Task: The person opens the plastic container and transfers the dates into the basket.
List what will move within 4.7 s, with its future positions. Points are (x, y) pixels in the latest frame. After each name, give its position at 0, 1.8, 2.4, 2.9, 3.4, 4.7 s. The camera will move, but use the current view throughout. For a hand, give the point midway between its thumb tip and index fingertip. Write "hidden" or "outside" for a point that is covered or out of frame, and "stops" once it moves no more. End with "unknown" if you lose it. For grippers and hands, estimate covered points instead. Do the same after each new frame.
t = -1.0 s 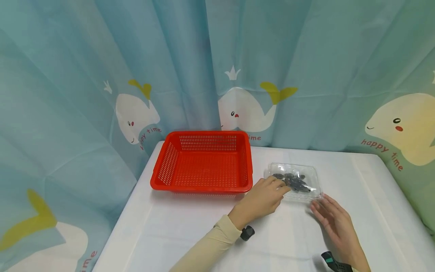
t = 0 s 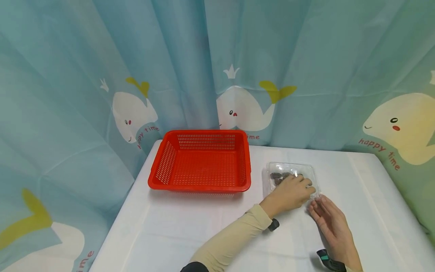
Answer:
left hand: (311, 193) (320, 197) (319, 197) (320, 194) (320, 197) (286, 194)

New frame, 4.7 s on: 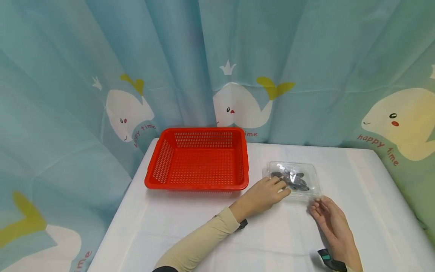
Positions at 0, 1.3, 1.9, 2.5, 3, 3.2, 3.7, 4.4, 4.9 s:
left hand: (284, 192) (278, 189) (276, 189) stops

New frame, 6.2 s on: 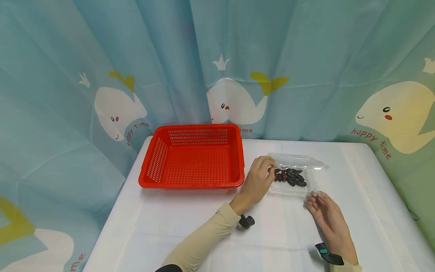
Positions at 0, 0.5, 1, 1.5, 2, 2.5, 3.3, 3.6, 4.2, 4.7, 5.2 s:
clear plastic clamshell container: (292, 174) (292, 171) (291, 168) (290, 166) (287, 165) (286, 167) stops
left hand: (275, 168) (276, 149) (272, 144) (269, 147) (266, 149) (264, 151) (264, 155) (265, 160) (283, 169) (295, 183) (293, 186)

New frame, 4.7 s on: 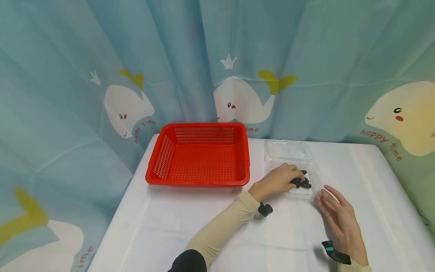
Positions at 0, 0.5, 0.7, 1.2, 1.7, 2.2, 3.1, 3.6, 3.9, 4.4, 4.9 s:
dark brown date: hidden hidden hidden hidden hidden (297, 177) (295, 164) (271, 152) (256, 144) (243, 139) (233, 140)
left hand: (301, 184) (299, 186) (298, 186) (298, 185) (299, 180) (299, 178) (295, 165) (273, 151) (257, 141) (240, 137) (232, 137)

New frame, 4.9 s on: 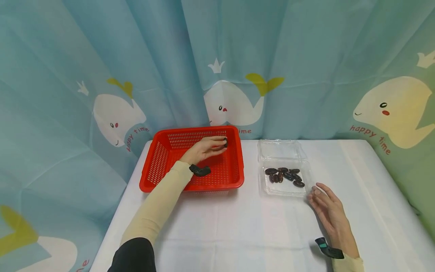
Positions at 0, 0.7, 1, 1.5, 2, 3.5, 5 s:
dark brown date: (226, 143) (223, 149) (222, 153) stops
left hand: (224, 140) (223, 145) (223, 150) (223, 152) (222, 150) (265, 153) (293, 176)

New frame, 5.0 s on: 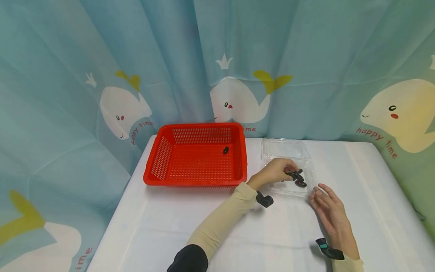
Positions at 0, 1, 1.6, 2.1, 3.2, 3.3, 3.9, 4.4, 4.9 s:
dark brown date: (301, 184) (302, 185) (303, 186) (304, 186) (300, 177) (300, 176) (281, 161) (260, 153) (242, 145)
left hand: (296, 176) (304, 185) (307, 190) (306, 189) (299, 178) (298, 176) (281, 162) (261, 151) (241, 143)

